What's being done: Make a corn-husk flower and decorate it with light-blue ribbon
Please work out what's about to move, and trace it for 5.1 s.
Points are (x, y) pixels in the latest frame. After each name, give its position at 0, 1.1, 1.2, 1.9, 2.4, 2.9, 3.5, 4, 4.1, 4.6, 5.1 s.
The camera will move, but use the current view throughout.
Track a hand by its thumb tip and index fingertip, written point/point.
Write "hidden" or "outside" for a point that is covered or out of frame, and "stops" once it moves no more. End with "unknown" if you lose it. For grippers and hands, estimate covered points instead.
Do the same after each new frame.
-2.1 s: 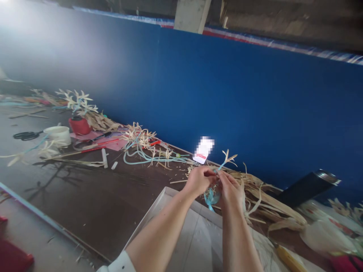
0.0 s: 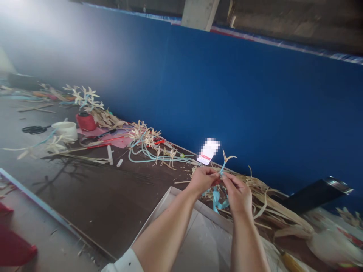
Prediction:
corn-husk flower with blue-wrapped stem: (225, 162) (209, 171) (208, 172) (204, 168) (211, 175) (213, 169) (216, 168) stops
light-blue ribbon: (218, 199) (212, 194) (212, 192) (216, 192) (216, 200) (215, 201) (214, 202) stops
yellow hot glue gun: (294, 264) (294, 264) (294, 264) (294, 264) outside outside (272, 218) (252, 207) (251, 206) (246, 205) (244, 204)
left hand: (222, 172)/(220, 176) (208, 173)/(208, 176) (207, 174)/(206, 176) (206, 173)/(204, 174) (211, 179)/(210, 179) (212, 179)/(210, 182) (213, 180)/(213, 183) stops
right hand: (224, 176)/(223, 172) (227, 178)/(226, 174) (226, 178)/(224, 174) (243, 180)/(240, 173) outside outside (258, 226)/(254, 217) (235, 210)/(235, 207) (234, 208)/(234, 206) (230, 206)/(232, 205) (230, 206)/(231, 205)

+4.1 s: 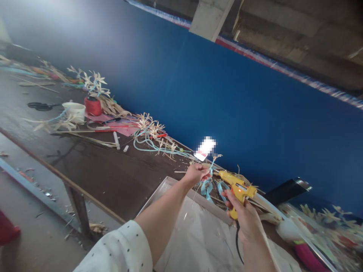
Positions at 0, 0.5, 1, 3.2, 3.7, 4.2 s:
yellow hot glue gun: (239, 190) (235, 188) (234, 188) (286, 260) (278, 250) (278, 250)
right hand: (227, 189)/(226, 190) (224, 187)/(224, 190) (224, 188)/(223, 190) (274, 256)/(280, 261) (267, 224)/(267, 225) (216, 170)/(210, 169)

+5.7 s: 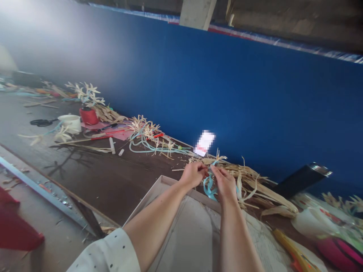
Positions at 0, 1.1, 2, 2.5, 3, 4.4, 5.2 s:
corn-husk flower with blue-wrapped stem: (216, 161) (222, 163) (223, 162) (224, 161) (227, 162) stops
light-blue ribbon: (210, 187) (209, 181) stops
small corn-husk flower: hidden hidden hidden (177, 137) (225, 148) (230, 161) (230, 162)
left hand: (207, 169)/(208, 173) (199, 159)/(203, 163) (172, 153)/(168, 151) (177, 140)/(175, 141) (220, 158)/(221, 157) (219, 166)/(217, 167) (220, 167)/(217, 168)

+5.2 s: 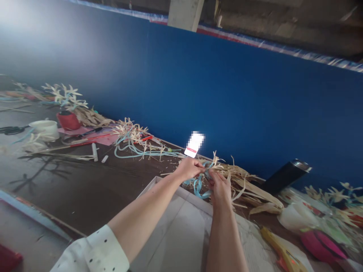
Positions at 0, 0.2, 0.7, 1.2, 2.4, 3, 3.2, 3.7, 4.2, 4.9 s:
corn-husk flower with blue-wrapped stem: (214, 162) (211, 161) (210, 159) (210, 159) (209, 158) (209, 158) (208, 158) (204, 157) stops
light-blue ribbon: (199, 184) (199, 186) (200, 186) (199, 187) (198, 187) (199, 190) (199, 190) stops
left hand: (207, 170)/(204, 170) (206, 169)/(204, 171) (204, 169)/(203, 171) (205, 169)/(204, 173) (201, 168)/(201, 172) stops

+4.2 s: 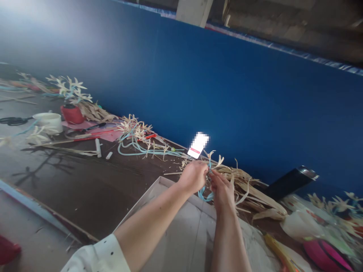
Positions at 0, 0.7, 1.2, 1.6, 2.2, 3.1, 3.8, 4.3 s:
left hand: (205, 171)/(206, 176) (206, 172)/(208, 175) (207, 166)/(208, 170) (212, 172)/(209, 173) (211, 173)/(207, 175) (210, 173)/(207, 175) (212, 172)/(209, 174) (208, 172)/(207, 175)

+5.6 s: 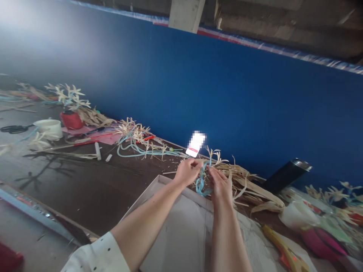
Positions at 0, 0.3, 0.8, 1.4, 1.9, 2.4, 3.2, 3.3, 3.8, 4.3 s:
corn-husk flower with blue-wrapped stem: (210, 156) (209, 156) (211, 156) (211, 156) (213, 155) (215, 156) (216, 155) (216, 154) (220, 156) (218, 157)
light-blue ribbon: (201, 184) (201, 187) (201, 187) (202, 188) (202, 188) (203, 188) (204, 188) (204, 187) (210, 185) (210, 185)
left hand: (204, 164)/(202, 169) (209, 168)/(208, 171) (210, 172)/(206, 173) (207, 169)/(207, 170) (207, 171)/(206, 171) (208, 167)/(205, 170) (207, 165)/(204, 168) (207, 165)/(204, 168) (206, 168)/(208, 171) (205, 168)/(207, 173)

